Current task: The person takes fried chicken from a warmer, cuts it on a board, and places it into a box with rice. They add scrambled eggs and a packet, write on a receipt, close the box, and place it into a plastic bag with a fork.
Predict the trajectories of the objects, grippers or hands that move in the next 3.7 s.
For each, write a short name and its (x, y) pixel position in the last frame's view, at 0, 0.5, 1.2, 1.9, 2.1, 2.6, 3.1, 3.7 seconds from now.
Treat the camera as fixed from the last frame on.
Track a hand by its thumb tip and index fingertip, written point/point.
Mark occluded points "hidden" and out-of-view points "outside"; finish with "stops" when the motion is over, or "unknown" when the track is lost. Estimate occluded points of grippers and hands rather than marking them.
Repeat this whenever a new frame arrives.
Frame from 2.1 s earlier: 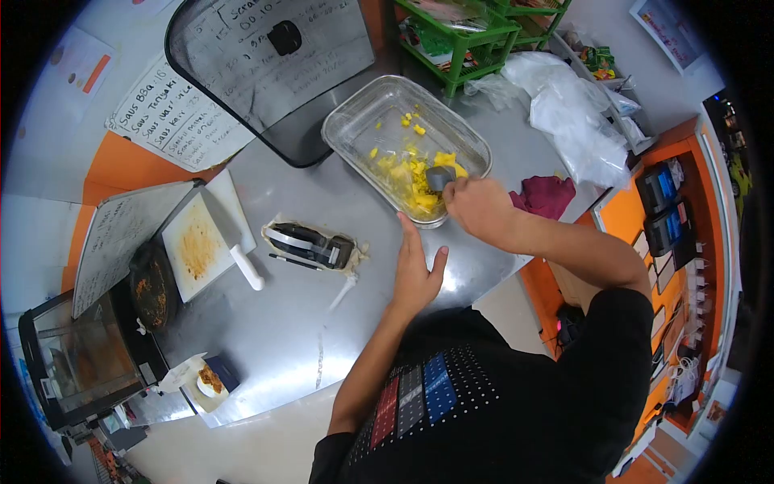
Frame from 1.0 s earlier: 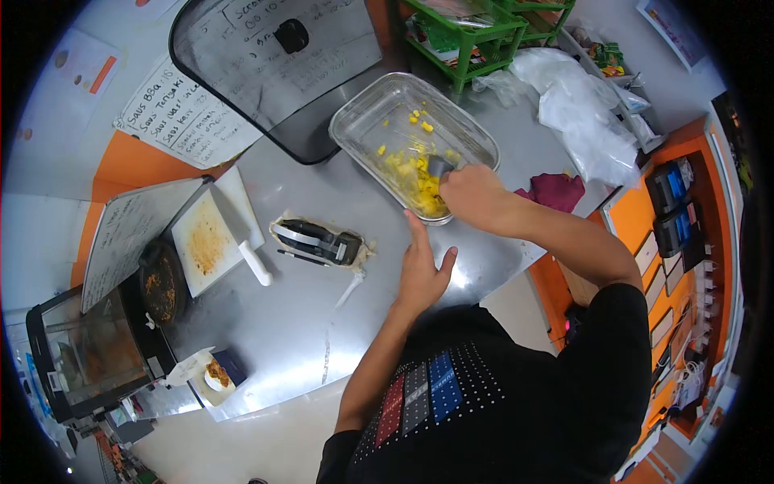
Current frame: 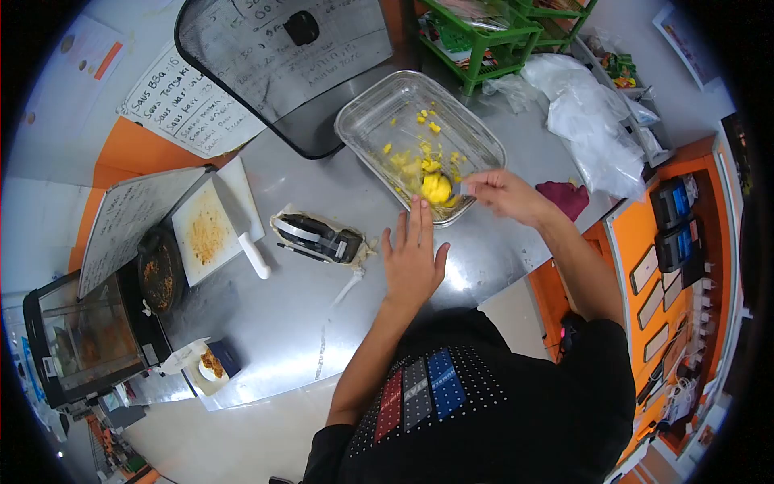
gray measuring scoop: (440, 190) (448, 189) (438, 203) (464, 179) (445, 190) (208, 383) (195, 387) (431, 221)
portion of scrambled egg: (435, 188) (435, 194) (434, 204) (464, 173) (448, 181) (217, 369) (210, 385) (212, 385)
left hand: (443, 248)/(420, 205) (443, 251)/(423, 210) (443, 254)/(424, 209) (450, 255)/(422, 213) (403, 289)/(376, 255) (196, 402)/(194, 400) (194, 395)/(195, 388) (270, 416)/(273, 412)
right hand: (470, 189)/(461, 188) (484, 199)/(477, 197) (463, 207)/(453, 209) (497, 201)/(488, 194) (477, 213)/(464, 203) (221, 386)/(217, 378) (214, 396)/(200, 391) (421, 265)/(434, 242)

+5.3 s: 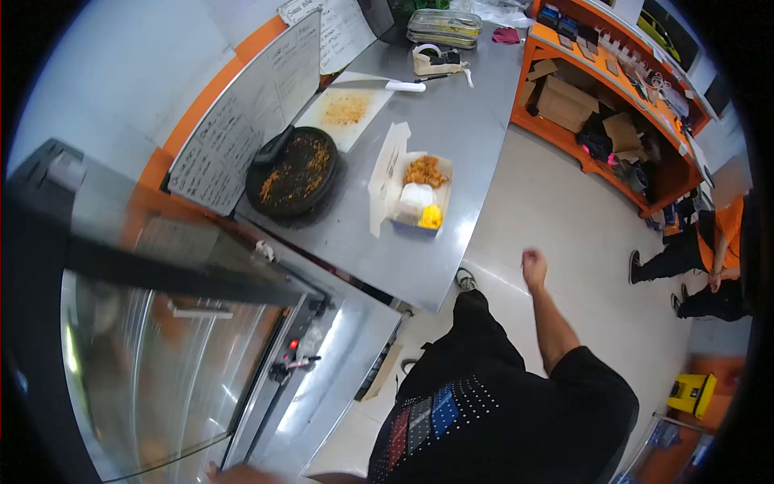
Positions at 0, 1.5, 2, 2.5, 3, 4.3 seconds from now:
black pen: (433, 79) (485, 117) (483, 116) (485, 115) (486, 114) (490, 119)
left hand: (225, 473)/(213, 469) (482, 133)/(454, 120) stops
right hand: (525, 251)/(525, 253) (474, 125)/(475, 122) (473, 125)/(473, 121) (475, 125)/(476, 122) (473, 123)/(474, 120) (482, 132)/(481, 128)

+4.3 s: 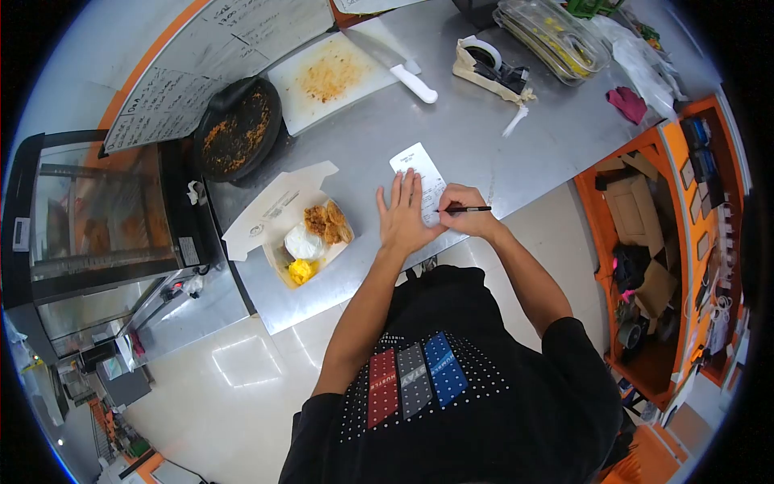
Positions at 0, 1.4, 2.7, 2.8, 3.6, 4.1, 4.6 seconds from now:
black pen: (464, 209) (442, 163) (429, 184) stops
left hand: (445, 223)/(415, 176) (451, 220)/(418, 168) (278, 273)/(264, 257) (281, 276)/(265, 255) (288, 279)/(281, 260) (306, 287)/(288, 248) (305, 286)/(300, 255)
right hand: (442, 215)/(445, 211) (442, 179)/(447, 169) (351, 232)/(340, 216) (355, 237)/(343, 220) (345, 248)/(347, 217) (334, 272)/(312, 240) (334, 274)/(309, 256)

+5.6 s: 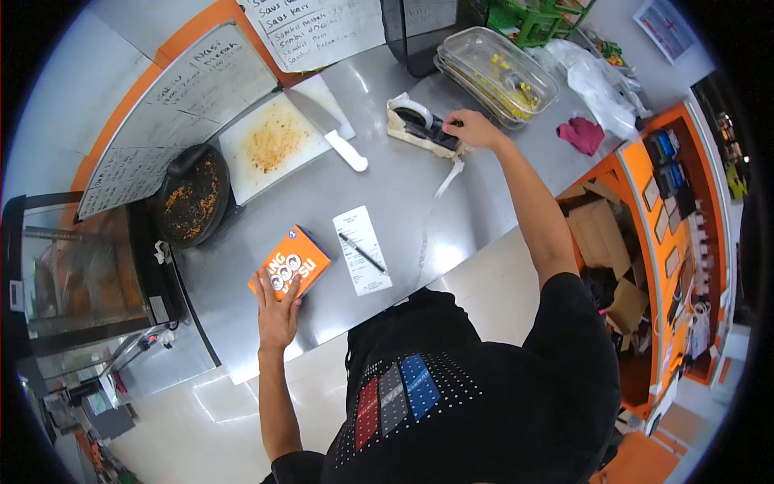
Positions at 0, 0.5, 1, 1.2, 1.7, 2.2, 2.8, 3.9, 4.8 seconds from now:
orange Mang Katsu takeout box: (289, 269) (289, 266) (291, 266) (294, 264) (301, 259) (302, 258) (286, 256) (540, 156) (538, 154)
piece of clear tape: hidden (461, 131) (476, 130) (422, 203) (309, 282) (305, 284) hidden hidden hidden
left hand: (296, 300)/(297, 279) (302, 294)/(302, 273) (299, 295)/(300, 270) (302, 295)/(299, 271) (299, 296)/(292, 279) (303, 288)/(296, 281) (315, 284)/(291, 237) (597, 139)/(582, 115) (594, 95)/(590, 82)
right hand: (446, 129)/(449, 126) (466, 131)/(462, 134) (477, 131)/(478, 130) (423, 204)/(421, 202) (308, 287)/(320, 273) (310, 291)/(319, 288) (496, 273)/(506, 275) (614, 102)/(613, 99) (600, 98)/(606, 93)

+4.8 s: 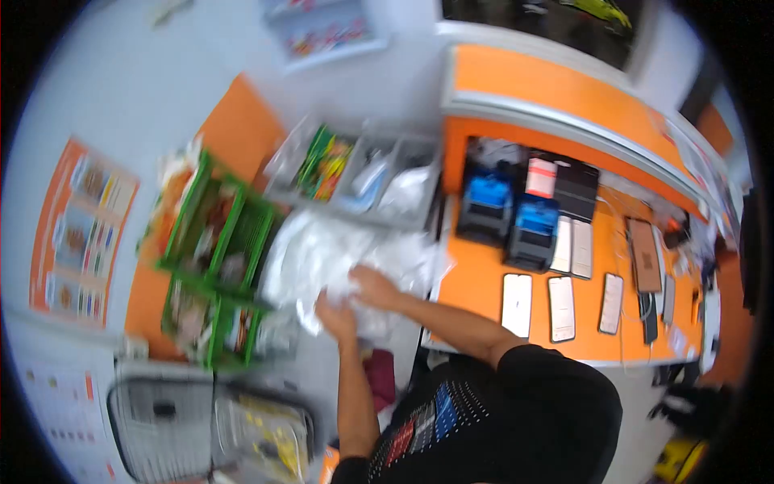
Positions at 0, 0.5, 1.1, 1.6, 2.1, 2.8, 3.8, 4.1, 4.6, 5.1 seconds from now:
clear plastic bag: (357, 284) (336, 277) (341, 293) (428, 331) (447, 334) (436, 360) outside outside outside outside
left hand: (344, 299)/(325, 290) (330, 306)/(307, 307) (342, 293)/(326, 278) (402, 338)/(432, 338) (436, 343)/(439, 330) (434, 361)/(419, 350) outside outside outside outside
right hand: (350, 297)/(351, 275) (338, 276)/(341, 274) (394, 268)/(401, 272) (444, 345)/(439, 335) (566, 204)/(561, 188) (574, 231)/(565, 220) outside (399, 447)/(388, 440) (404, 443)/(394, 439) (396, 471)/(387, 475)

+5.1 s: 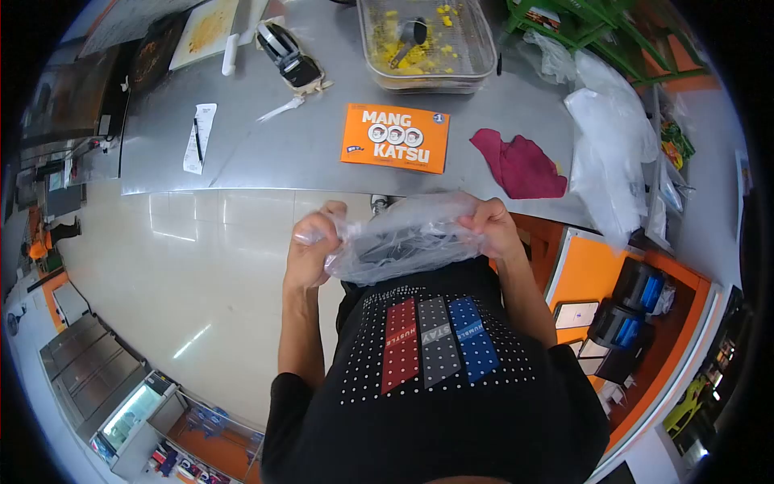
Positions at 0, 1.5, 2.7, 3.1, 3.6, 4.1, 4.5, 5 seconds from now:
orange Mang Katsu takeout box: (395, 138) (394, 152) (392, 177) (389, 175) (452, 155) (479, 152) stops
clear plastic bag: (405, 238) (460, 209) (380, 193) (383, 187) (460, 169) (499, 147) (486, 137) (486, 137)
dark plastic fork: (680, 189) (680, 189) (680, 189) (680, 189) (680, 189) (680, 189) (691, 187) (705, 184)
left hand: (345, 237)/(342, 226) (371, 189)/(387, 157) (344, 154)/(354, 128) (346, 147)/(358, 109) (402, 146)/(395, 107) (446, 145)/(419, 109) (419, 129)/(436, 77) (430, 111)/(428, 80)
right hand: (458, 228)/(455, 217) (386, 208)/(433, 138) (441, 201)/(451, 176) (451, 188)/(450, 173) (523, 141)/(520, 122) (579, 109)/(577, 100) (705, 171)/(706, 176) (708, 193)/(706, 189)

